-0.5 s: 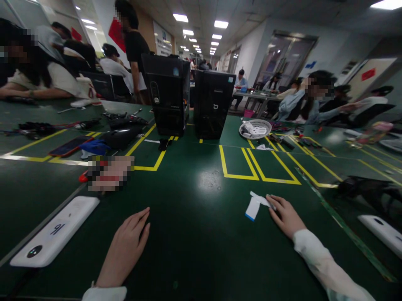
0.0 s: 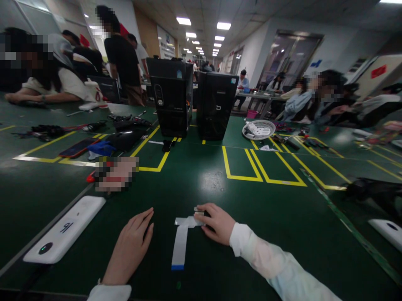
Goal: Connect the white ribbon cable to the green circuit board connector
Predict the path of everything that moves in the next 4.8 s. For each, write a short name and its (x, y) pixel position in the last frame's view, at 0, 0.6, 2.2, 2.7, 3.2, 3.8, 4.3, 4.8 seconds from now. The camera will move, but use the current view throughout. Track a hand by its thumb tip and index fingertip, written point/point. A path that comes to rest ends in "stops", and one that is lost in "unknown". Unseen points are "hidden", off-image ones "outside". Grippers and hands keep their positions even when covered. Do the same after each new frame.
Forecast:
white ribbon cable with blue tip: (183, 230) (171, 245) (172, 245) (172, 245) (172, 245) (172, 245) (179, 240) (183, 238)
long green circuit board: (340, 216) (340, 216) hidden (281, 208) (211, 198) (192, 197) (187, 200) (192, 198)
left hand: (154, 226)/(154, 212) (154, 226)/(154, 211) (154, 226)/(154, 212) (155, 226)/(155, 211) (155, 225)/(155, 211) (155, 226)/(155, 211) (176, 237)/(182, 221) (200, 248)/(206, 228)
right hand: (205, 227)/(195, 217) (200, 247)/(190, 219) unknown

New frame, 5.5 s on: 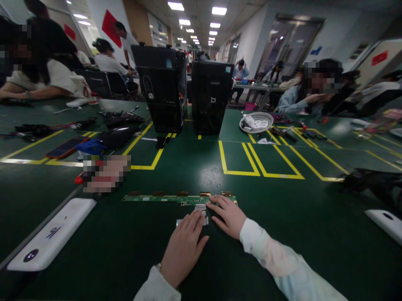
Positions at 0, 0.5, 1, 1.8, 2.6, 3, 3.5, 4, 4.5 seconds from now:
white ribbon cable with blue tip: (185, 229) (185, 228) (185, 228) (185, 229) (186, 228) (226, 238) (290, 247) (301, 213) (302, 197)
long green circuit board: (180, 199) (181, 199) (180, 199) (179, 199) (178, 201) (218, 210) (306, 230) (325, 215) (329, 201)
left hand: (206, 235)/(207, 216) (204, 234)/(206, 215) (203, 232)/(207, 215) (154, 232)/(157, 214) (156, 227)/(158, 210) stops
right hand: (213, 217)/(206, 204) (214, 218)/(206, 205) (214, 218)/(206, 205) (214, 218)/(206, 204) (206, 231)/(197, 213) (246, 242)/(237, 224) (319, 279)/(314, 255) (321, 233)/(321, 224) (317, 204)/(324, 204)

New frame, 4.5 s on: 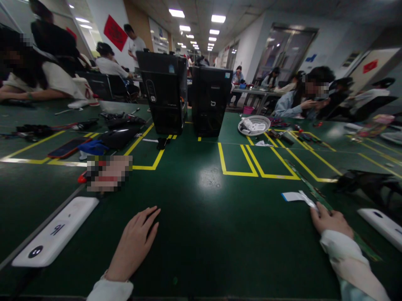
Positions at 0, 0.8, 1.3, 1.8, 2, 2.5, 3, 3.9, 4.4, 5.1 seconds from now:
white ribbon cable with blue tip: (298, 196) (299, 200) (230, 209) (166, 239) stops
long green circuit board: (322, 199) (325, 204) (325, 204) (325, 204) (325, 204) (325, 204) (319, 200) hidden hidden (225, 199)
right hand: (312, 203)/(319, 204) (311, 204)/(317, 206) (242, 213)/(239, 198) (184, 244)/(178, 220) (184, 245)/(177, 220) (268, 181)/(277, 174) (301, 189)/(315, 192) unknown

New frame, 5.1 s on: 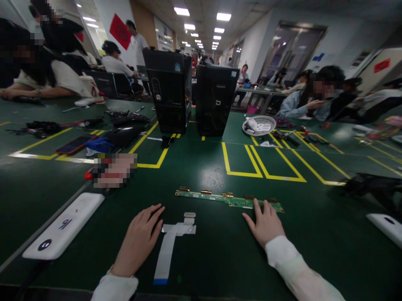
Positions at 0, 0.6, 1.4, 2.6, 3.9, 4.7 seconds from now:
white ribbon cable with blue tip: (170, 237) (170, 237) (170, 237) (189, 229) (192, 222) (193, 224)
long green circuit board: (229, 200) (193, 197) (192, 196) (188, 197) stops
left hand: (161, 222)/(164, 207) (162, 222)/(164, 207) (162, 221)/(164, 207) (209, 235)/(210, 216) (213, 227)/(213, 211) (163, 224)/(163, 207)
right hand: (244, 213)/(256, 199) (210, 209)/(221, 193) (224, 211)/(218, 200) (219, 214)/(214, 201) stops

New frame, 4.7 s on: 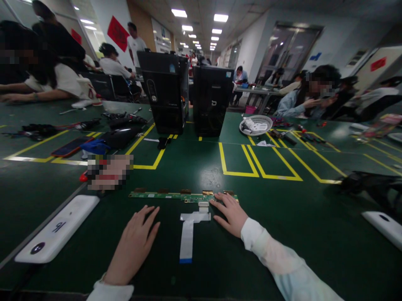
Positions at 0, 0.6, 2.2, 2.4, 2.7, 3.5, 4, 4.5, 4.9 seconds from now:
white ribbon cable with blue tip: (188, 225) (189, 224) hidden hidden (306, 199) (284, 198) (211, 198) (171, 236) (169, 238)
long green circuit board: (183, 196) (180, 197) hidden hidden (330, 206) stops
left hand: (158, 225)/(159, 208) (145, 227)/(145, 212) (146, 226)/(145, 210) (146, 226)/(145, 210) (146, 225)/(145, 211) (147, 224)/(147, 209) stops
right hand: (215, 216)/(210, 202) (206, 225)/(199, 209) unknown

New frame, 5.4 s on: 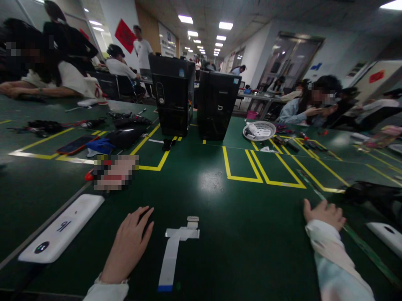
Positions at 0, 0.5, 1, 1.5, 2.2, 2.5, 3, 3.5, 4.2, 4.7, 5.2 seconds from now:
white ribbon cable with blue tip: (173, 242) (173, 242) (173, 242) (173, 242) (173, 242) (173, 242) (173, 242) (173, 242) (178, 239) (192, 233) (194, 232)
long green circuit board: (338, 219) (326, 216) (314, 230) (277, 217) (228, 199) (207, 200) (189, 202) stops
left hand: (152, 224)/(152, 209) (152, 225)/(151, 209) (152, 225)/(151, 209) (151, 225)/(151, 209) (152, 225)/(151, 209) (152, 224)/(151, 209) (152, 224)/(151, 208) (152, 224)/(152, 208) (184, 241)/(191, 225) (212, 242)/(212, 222) (214, 241)/(213, 220)
right hand: (306, 197)/(322, 199) (310, 215)/(322, 214) (327, 248)/(323, 234) unknown

